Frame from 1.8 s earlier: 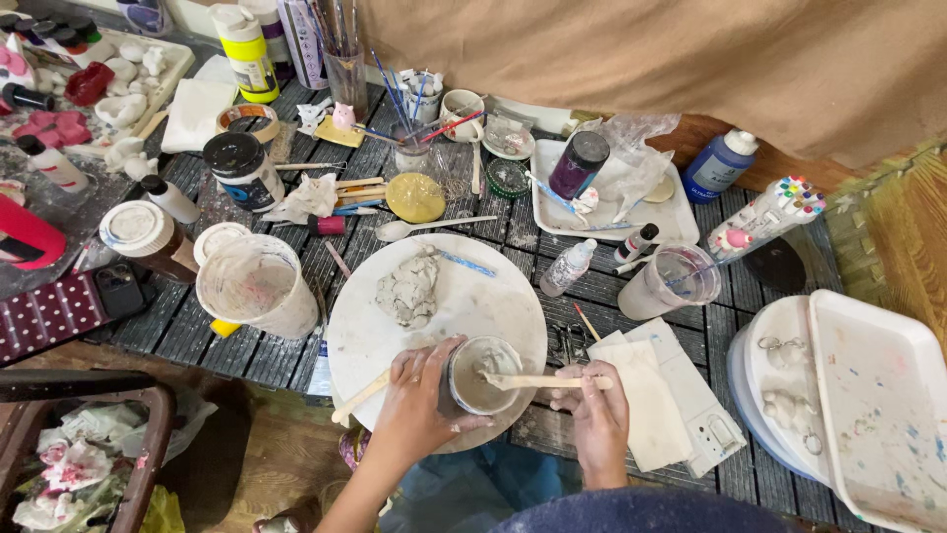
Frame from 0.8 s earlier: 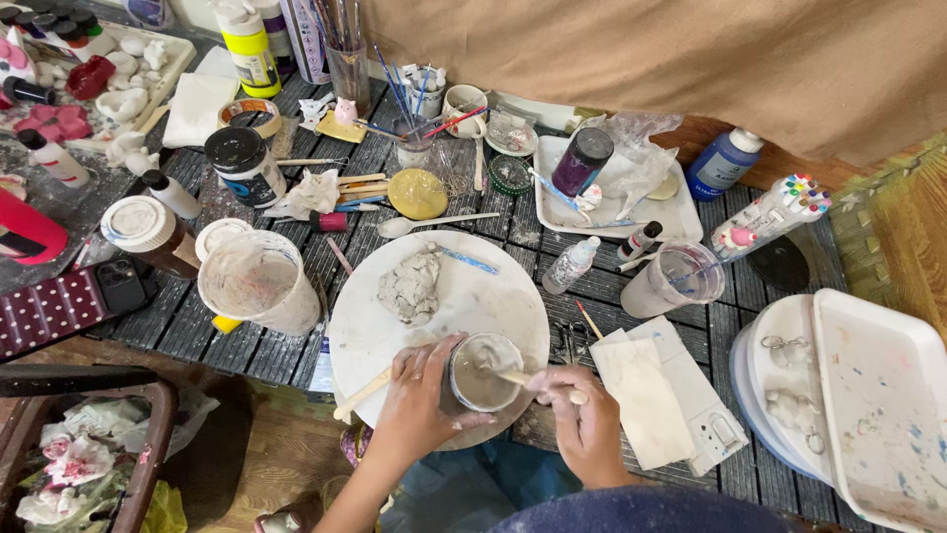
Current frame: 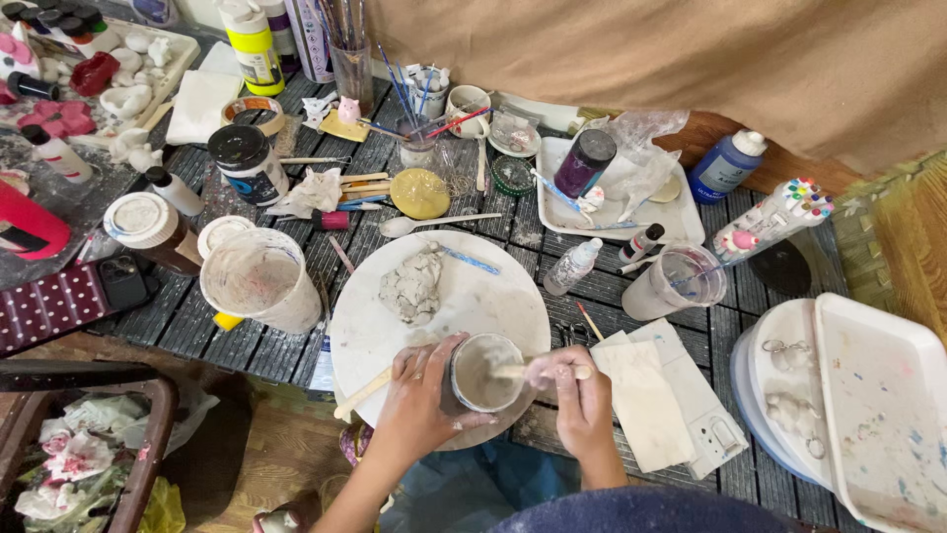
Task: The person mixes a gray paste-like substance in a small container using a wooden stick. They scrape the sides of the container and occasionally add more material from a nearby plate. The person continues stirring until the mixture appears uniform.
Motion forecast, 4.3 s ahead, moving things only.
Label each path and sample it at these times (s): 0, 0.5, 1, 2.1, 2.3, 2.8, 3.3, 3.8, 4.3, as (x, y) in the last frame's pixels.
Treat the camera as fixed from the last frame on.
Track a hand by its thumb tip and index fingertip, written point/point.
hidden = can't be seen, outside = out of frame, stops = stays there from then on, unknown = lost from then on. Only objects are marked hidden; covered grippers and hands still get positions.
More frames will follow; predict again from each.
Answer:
wooden stirring stick: (539, 372) (541, 375) (532, 377) (535, 365) (538, 388) (531, 381) (530, 397) (541, 378) (555, 366)
right hand: (555, 364)/(535, 370) (558, 361)/(538, 370) (550, 361)/(532, 372) (550, 372)/(549, 370) (552, 377)/(544, 383) (565, 380)/(547, 393) (550, 373)/(529, 397) (559, 341)/(541, 353) (609, 345)/(579, 364)

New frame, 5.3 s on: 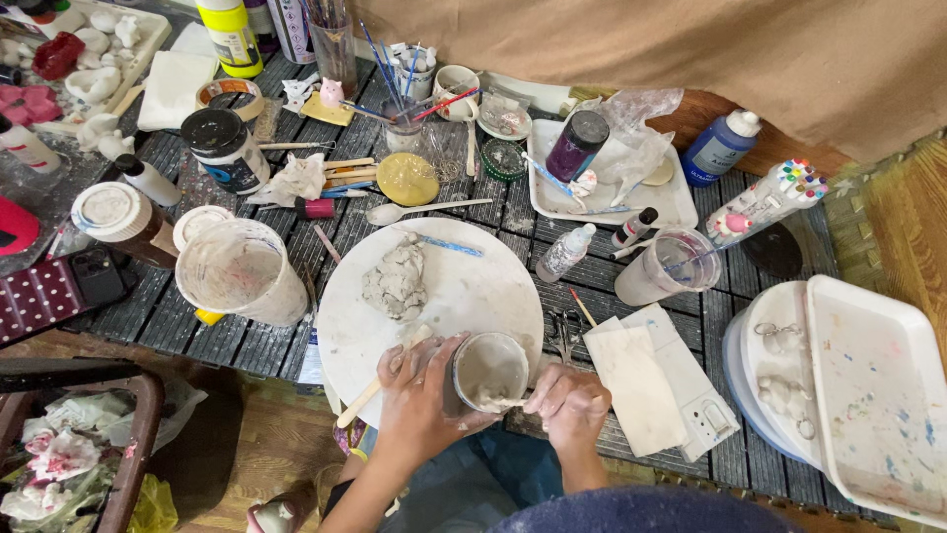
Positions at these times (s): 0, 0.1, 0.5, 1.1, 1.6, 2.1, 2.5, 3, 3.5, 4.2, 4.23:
wooden stirring stick: (530, 403) (530, 408) (534, 404) (552, 362) (518, 392) (528, 387) (531, 372) (539, 369) (525, 373) (515, 389) (510, 393)
right hand: (578, 404)/(554, 411) (575, 412)/(541, 422) (585, 393)/(544, 412) (595, 356)/(568, 359) (550, 383)/(535, 401) (571, 362)/(550, 386) (582, 350)/(558, 367) (575, 364)/(556, 371) (555, 366)/(534, 377) (535, 388)/(515, 395) (531, 395)/(513, 401)

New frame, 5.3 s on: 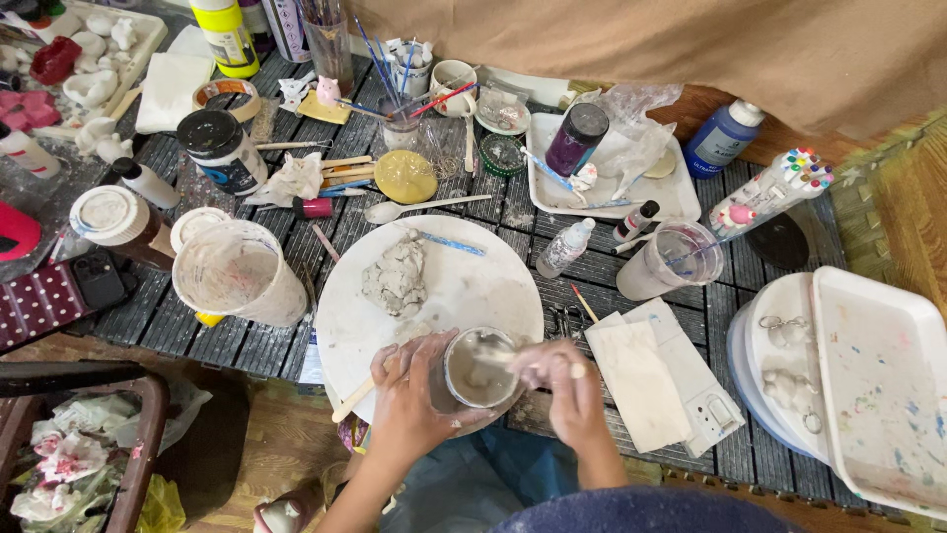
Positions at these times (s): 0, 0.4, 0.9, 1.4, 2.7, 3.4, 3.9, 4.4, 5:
wooden stirring stick: (530, 361) (529, 373) (532, 366) (530, 368) (521, 383) (533, 363) (548, 359) (565, 368) (580, 361)
right hand: (564, 357)/(539, 374) (554, 355)/(533, 378) (549, 363)/(527, 363) (525, 371)/(526, 364) (552, 373)/(528, 384) (559, 364)/(535, 372) (605, 355)/(582, 358) (616, 364)/(598, 371) (647, 357)/(625, 361)

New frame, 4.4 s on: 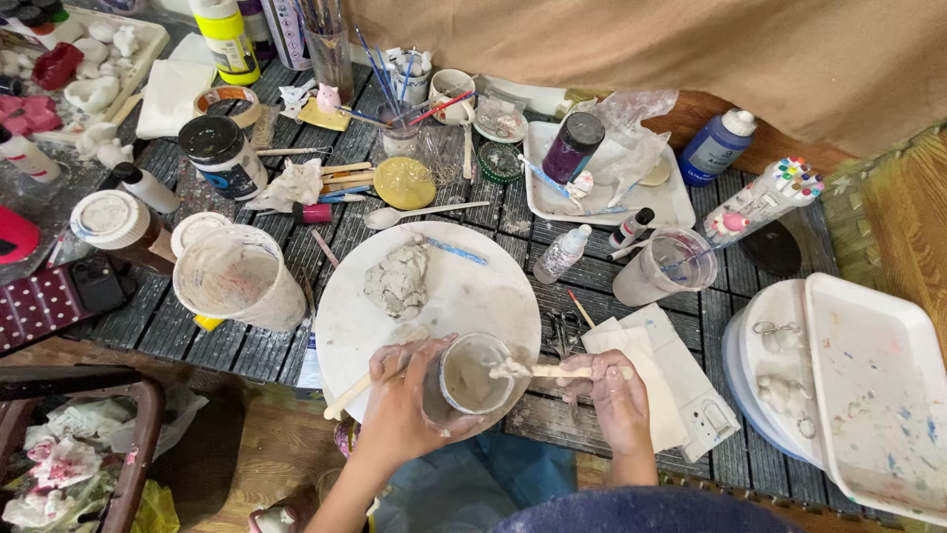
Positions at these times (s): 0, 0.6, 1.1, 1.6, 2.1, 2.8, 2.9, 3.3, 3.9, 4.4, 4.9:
wooden stirring stick: (562, 372) (577, 364) (540, 378) (556, 375) (597, 353) (567, 364) (570, 380) (567, 370) (547, 407) (520, 373) (524, 367)
right hand: (613, 367)/(594, 374) (643, 360)/(622, 365) (586, 363)/(567, 359) (600, 353)/(583, 356) (634, 352)/(622, 344) (612, 356)/(599, 358) (608, 365)/(598, 371) (597, 366)/(586, 364) (585, 400)/(568, 398) (517, 360)/(521, 359) (543, 369)/(536, 359)

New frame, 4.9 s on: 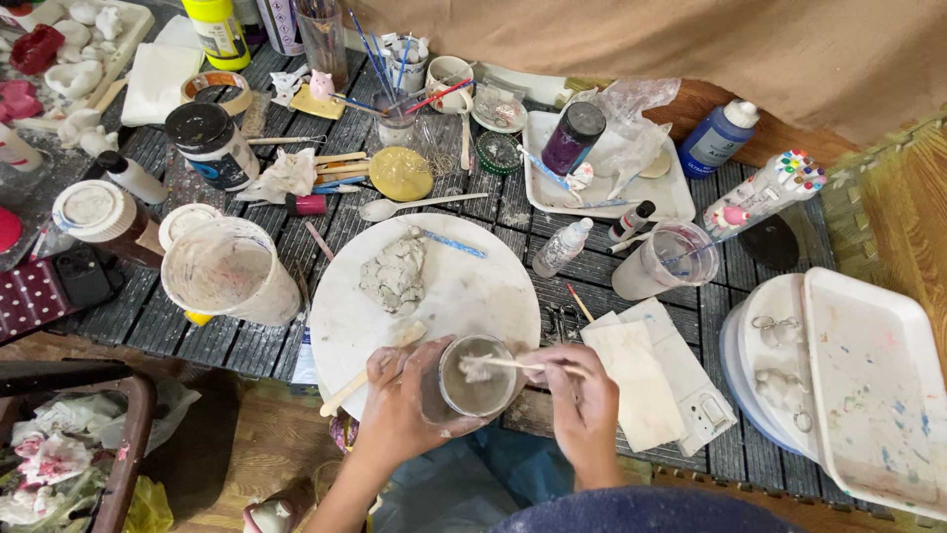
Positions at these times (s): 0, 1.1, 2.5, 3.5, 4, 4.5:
small plastic cup of gray paste: (473, 379) (473, 377) (471, 378) (472, 376) (448, 360) (449, 369)
wooden stirring stick: (524, 366) (546, 391) (509, 397) (517, 380) (495, 379) (508, 382)
left hand: (481, 422)/(439, 342) (479, 423)/(440, 341) (478, 426)/(441, 339) (480, 425)/(441, 341) (464, 399)/(407, 332) (469, 421)/(402, 333)
right hand: (543, 368)/(536, 358) (574, 396)/(555, 394) (521, 399)/(510, 394) (533, 386)/(522, 381) (514, 377)/(503, 371) (519, 372)/(504, 372)

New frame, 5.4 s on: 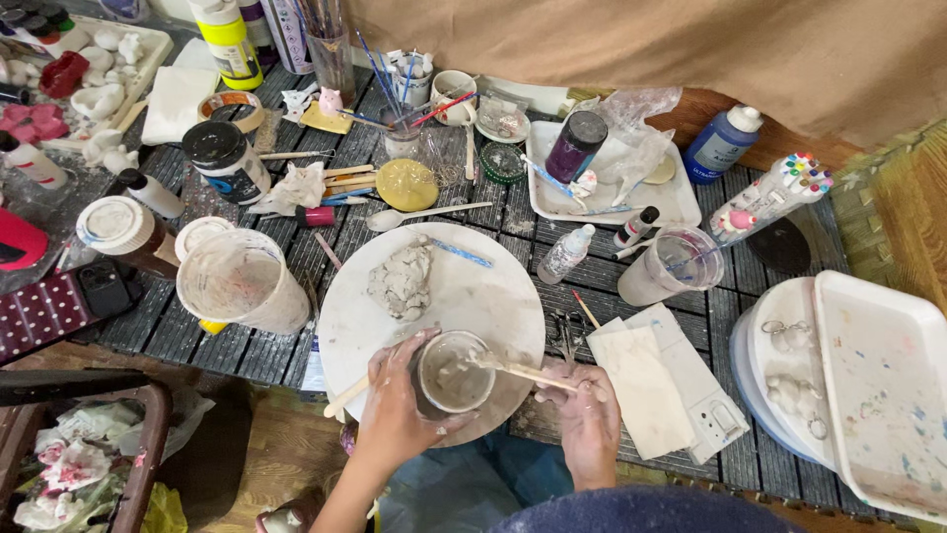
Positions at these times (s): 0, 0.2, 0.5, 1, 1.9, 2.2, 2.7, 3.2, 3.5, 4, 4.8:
small plastic cup of gray paste: (453, 375) (453, 374) (455, 373) (459, 375) (425, 352) stops
wooden stirring stick: (539, 376) (540, 380) (574, 374) (551, 377) (525, 419) (550, 375) (534, 396) (505, 437) (573, 362) (518, 454) (518, 434)
left hand: (468, 417)/(420, 334) (469, 413)/(421, 335) (471, 414)/(422, 337) (474, 416)/(427, 339) (455, 382)/(384, 330) stops
right hand: (585, 385)/(569, 380) (588, 388)/(575, 386) (624, 388)/(608, 387) (604, 360)/(581, 370) (534, 432)/(525, 430) (557, 385)/(545, 382) (553, 410)/(542, 405) (535, 456)/(531, 451) (597, 380)/(581, 375) (537, 480)/(528, 474) (546, 427)/(532, 440)

